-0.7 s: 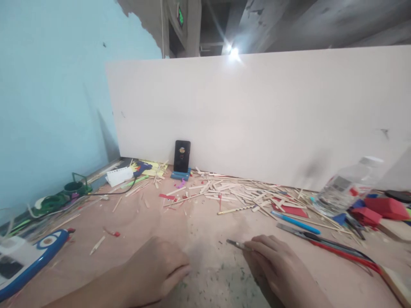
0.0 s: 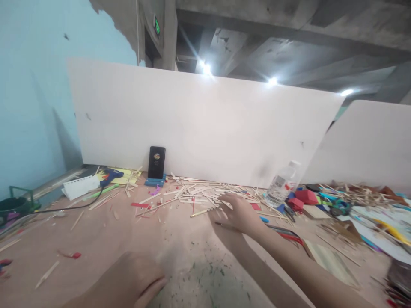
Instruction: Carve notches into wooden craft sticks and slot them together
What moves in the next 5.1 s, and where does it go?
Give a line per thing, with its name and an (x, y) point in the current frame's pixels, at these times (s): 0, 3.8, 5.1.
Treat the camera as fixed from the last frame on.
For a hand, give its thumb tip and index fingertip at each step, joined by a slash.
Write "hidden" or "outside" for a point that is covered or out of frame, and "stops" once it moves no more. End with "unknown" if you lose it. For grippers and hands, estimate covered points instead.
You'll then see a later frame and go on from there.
right hand: (217, 207)/(217, 202) (213, 245)/(207, 245) (218, 239)/(210, 238)

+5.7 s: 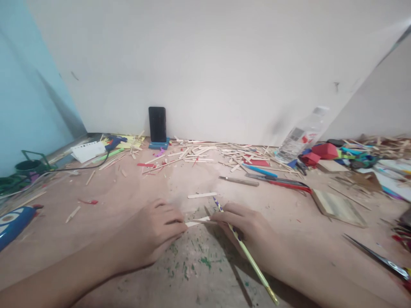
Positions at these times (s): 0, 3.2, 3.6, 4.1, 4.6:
yellow-green pencil with blue spots: (247, 252) (251, 192) (239, 224) (242, 212) (238, 214)
flat wooden craft stick: (211, 220) (205, 178) stops
left hand: (179, 230)/(188, 234) (182, 236)/(190, 235) (174, 236)/(186, 228) (174, 241)/(183, 241) (174, 245)/(185, 236)
right hand: (219, 226)/(209, 227) (215, 186)/(211, 200) (202, 217)/(198, 214) (204, 218)/(205, 220) (203, 220)/(202, 227)

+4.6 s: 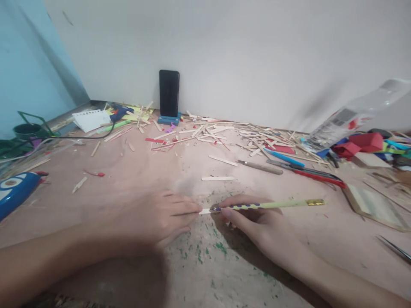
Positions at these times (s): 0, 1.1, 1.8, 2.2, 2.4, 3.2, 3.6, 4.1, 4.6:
left hand: (188, 228)/(199, 220) (194, 215)/(195, 217) (195, 218)/(198, 220) (191, 231)/(204, 225) stops
right hand: (222, 207)/(219, 213) (230, 205)/(225, 209) (220, 210)/(218, 212) (218, 212)/(216, 216) (219, 213)/(217, 218) (217, 213)/(215, 218) stops

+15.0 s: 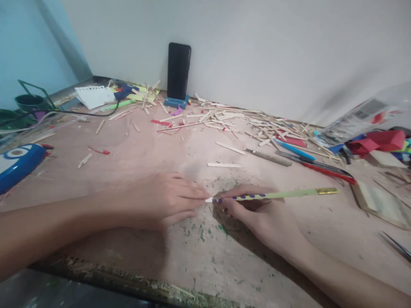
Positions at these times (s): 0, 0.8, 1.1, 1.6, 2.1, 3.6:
yellow-green pencil with blue spots: (275, 196) (275, 197) (280, 191) (289, 204) (290, 205) (277, 195)
flat wooden craft stick: (209, 200) (210, 200) (211, 200) (215, 199) (212, 200) (209, 216)
left hand: (198, 212)/(209, 204) (197, 213)/(211, 206) (197, 214)/(209, 206) (195, 204)/(206, 204) (194, 200)/(196, 204) (205, 234)/(225, 201)
right hand: (225, 198)/(222, 204) (225, 199)/(222, 205) (226, 195)/(226, 201) (244, 173)/(233, 169) (247, 171)/(234, 166) (226, 211)/(218, 216)

